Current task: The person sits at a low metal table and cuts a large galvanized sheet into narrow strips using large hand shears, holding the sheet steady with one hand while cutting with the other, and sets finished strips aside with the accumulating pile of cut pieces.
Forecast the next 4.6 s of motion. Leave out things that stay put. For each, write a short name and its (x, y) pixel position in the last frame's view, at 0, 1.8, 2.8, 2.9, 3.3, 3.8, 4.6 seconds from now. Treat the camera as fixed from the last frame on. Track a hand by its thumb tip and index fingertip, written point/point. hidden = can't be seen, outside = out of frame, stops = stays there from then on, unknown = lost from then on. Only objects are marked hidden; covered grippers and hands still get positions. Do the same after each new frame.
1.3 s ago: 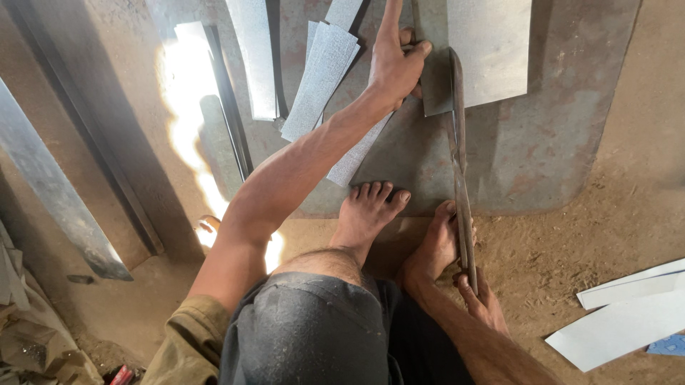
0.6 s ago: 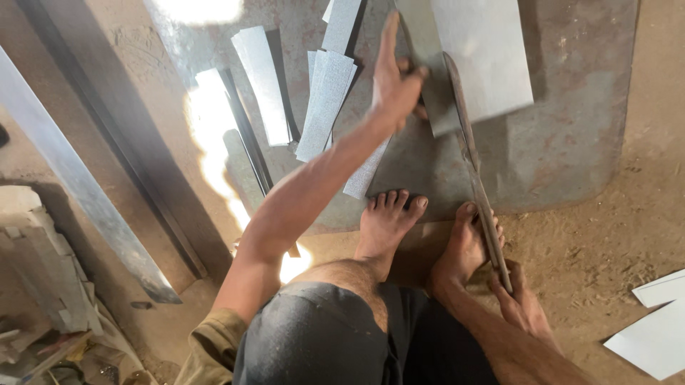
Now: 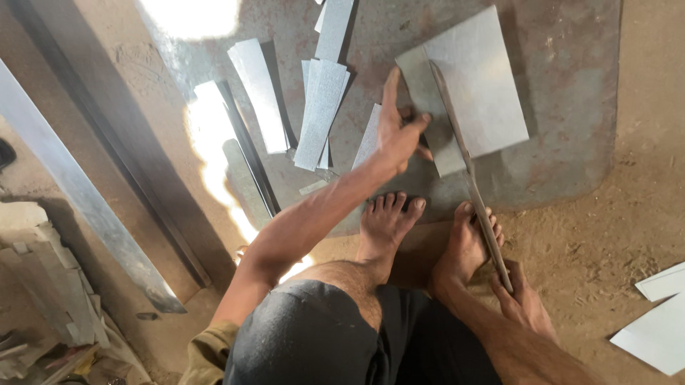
large iron hand shears: (470, 171) hidden (410, 75) (410, 75) (469, 155) (466, 155) (461, 156)
olive-grey template strip: (431, 111) hidden (414, 142) (414, 142) (386, 29) (419, 56) (410, 58)
small galvanized sheet piece: (474, 86) hidden (439, 134) (441, 134) (416, 18) (453, 46) (447, 51)
right hand: (494, 276)/(500, 269) (449, 179)/(448, 165) (430, 204)/(443, 161) (433, 206)/(449, 162) (491, 277)/(501, 279) (488, 283)/(488, 274) (486, 275)/(493, 275)

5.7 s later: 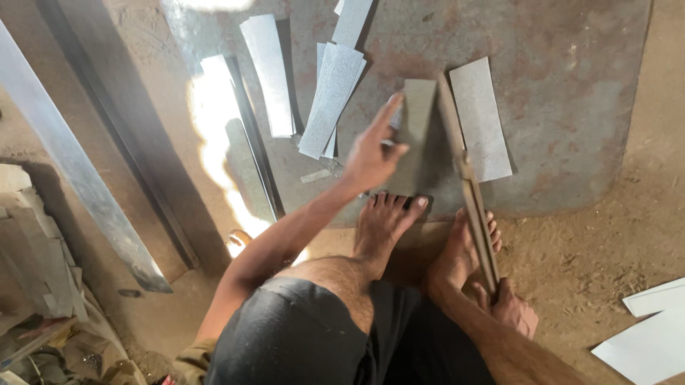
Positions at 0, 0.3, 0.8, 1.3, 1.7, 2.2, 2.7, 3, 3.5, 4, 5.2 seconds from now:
large iron hand shears: (463, 167) (459, 160) (459, 160) (459, 160) (459, 160) (461, 160) (482, 159) (481, 158) (478, 158) (477, 166) (462, 157)
olive-grey template strip: (415, 134) (389, 133) (363, 104) (434, 177) (430, 167) (410, 75) (432, 65) (444, 59) (440, 56) (442, 94) (386, 145)
small galvanized sheet piece: (481, 120) (481, 120) (504, 128) (449, 175) (444, 167) (429, 74) (448, 55) (459, 44) (458, 43) (458, 89) (397, 112)
left hand: (406, 149)/(398, 90) (373, 161)/(373, 117) (374, 151)/(352, 108) (430, 186)/(416, 147) (424, 179)/(407, 133) (400, 77)/(379, 40) unknown
right hand: (480, 286)/(497, 294) (500, 202)/(522, 196) (509, 152)/(515, 148) (449, 206)/(453, 190) (430, 234)/(456, 175) (474, 267)/(506, 252) (498, 290)/(497, 284) (489, 294)/(488, 285) (487, 287)/(491, 289) (489, 294)/(493, 284) (471, 288)/(496, 291)

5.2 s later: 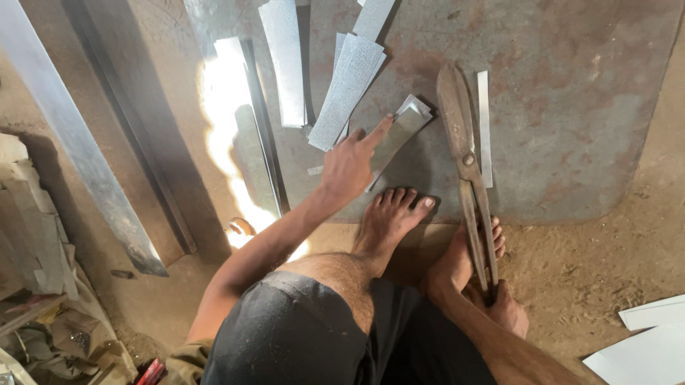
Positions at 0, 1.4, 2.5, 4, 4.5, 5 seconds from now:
olive-grey template strip: (396, 142) (335, 127) (358, 125) (418, 148) (425, 150) (425, 152)
large galvanized sheet: hidden hidden outside (566, 118) (546, 118) (545, 121)
left hand: (372, 156)/(386, 114) (360, 145)/(345, 100) (364, 145)/(362, 103) (430, 166)/(403, 118) (422, 168)/(406, 126) (416, 165)/(402, 114)
right hand: (467, 292)/(491, 296) (658, 197)/(660, 205) (539, 153)/(521, 154) (444, 223)/(466, 197) (433, 216)/(444, 174) (429, 217)/(443, 177)

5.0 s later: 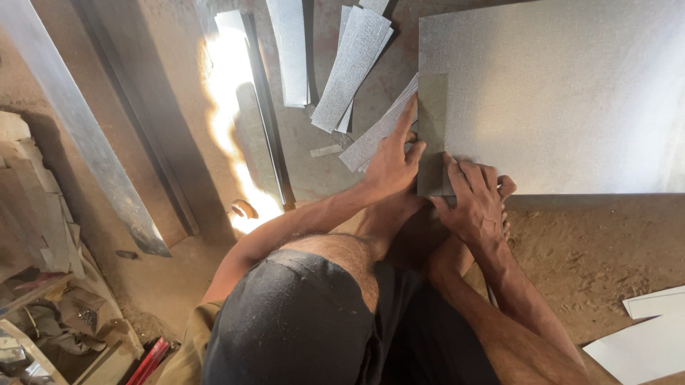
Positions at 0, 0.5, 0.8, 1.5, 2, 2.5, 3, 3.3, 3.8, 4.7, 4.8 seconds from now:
large iron hand shears: (492, 297) (488, 243) (485, 213) (486, 183) (485, 178) (476, 174) (476, 170) (477, 167) (476, 170) (477, 138) (477, 135)
olive-grey template strip: (432, 134) (434, 133) (443, 122) (471, 50) (483, 59) (474, 54) (471, 81) (473, 83) (469, 111) (457, 131) (461, 127)
large galvanized sheet: (557, 102) (562, 100) (571, 93) (615, 57) (628, 65) (617, 59) (611, 68) (616, 65) (618, 65) (629, 54) (618, 57)
left hand: (422, 147)/(410, 93) (429, 146)/(416, 87) (427, 137)/(421, 76) (467, 26)/outside (471, 49)/outside (463, 56)/outside (457, 99)/(443, 29) (461, 98)/(445, 31) (458, 126)/(437, 70) (449, 141)/(427, 86) (450, 137)/(428, 82)
right hand: (434, 200)/(449, 159) (435, 198)/(450, 159) (468, 232)/(504, 212) (459, 214)/(482, 212) (464, 249)/(489, 246) (469, 299)/(474, 307) (480, 297)/(480, 286) (476, 285)/(479, 289) (485, 279)/(484, 287) (499, 260)/(501, 274) (500, 254)/(501, 267)

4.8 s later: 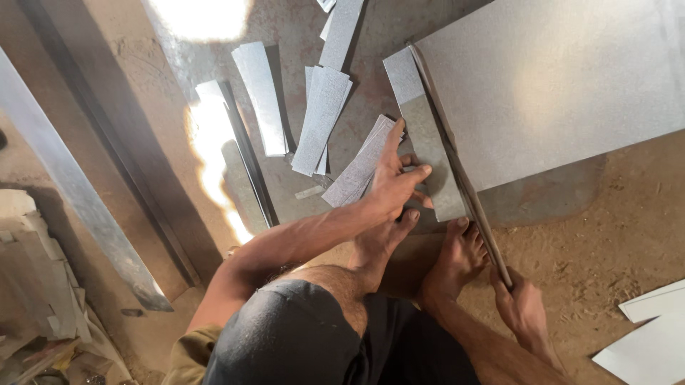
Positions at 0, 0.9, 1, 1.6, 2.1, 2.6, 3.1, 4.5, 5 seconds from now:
large iron hand shears: (454, 158) (460, 181) (460, 179) (441, 186) (436, 184) (436, 184) (436, 184) (472, 211) (468, 195)
olive-grey template strip: (432, 157) (375, 130) (375, 129) (372, 159) (373, 150) (349, 152) (393, 147) (425, 82) (437, 94)
large galvanized sheet: (559, 83) (559, 83) (559, 83) (559, 83) (538, 90) (508, 119) (508, 118) (559, 78) (559, 86)
narrow galvanized strip: (422, 132) (396, 120) (396, 119) (374, 155) hidden hidden hidden hidden hidden
left hand: (424, 168)/(397, 120) (355, 129)/(399, 96) (356, 129)/(398, 96) (351, 178)/(364, 136) (364, 180)/(349, 145) (350, 169)/(343, 153) (389, 162)/(368, 117) (418, 78)/(389, 26) (428, 95)/(399, 40)
right hand: (494, 270)/(498, 282) (498, 305)/(498, 299) (496, 299)/(499, 302) (479, 301)/(500, 307) (513, 159)/(506, 171) (437, 209)/(430, 221) (406, 212)/(417, 171) (453, 228)/(467, 234) (486, 328)/(481, 319)

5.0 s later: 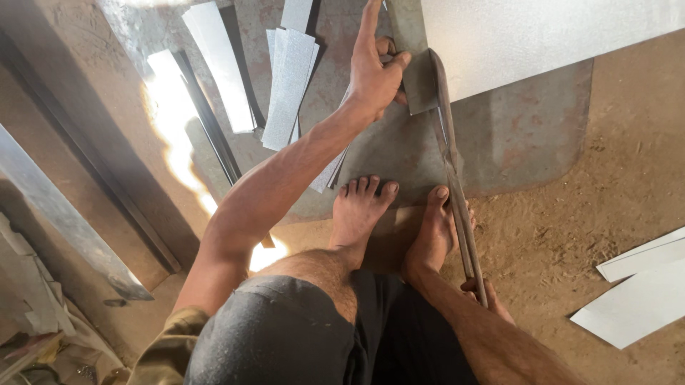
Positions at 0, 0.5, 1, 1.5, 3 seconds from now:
large iron hand shears: (452, 166) (444, 166) (436, 161) (435, 163) (434, 136)
olive-grey template strip: (413, 56) (404, 53) (407, 87) (409, 112) (377, 71)
large galvanized sheet: (541, 37) (532, 40) (521, 55) (514, 58) (536, 47)
left hand: (404, 57)/outside (400, 62)/outside (402, 103)/(373, 48) (403, 127)/(373, 78) (373, 96)/(353, 31)
right hand: (470, 296)/(466, 287) (461, 281)/(467, 291) (459, 271)/(465, 281) (459, 264)/(465, 272) (474, 249)/(479, 264)

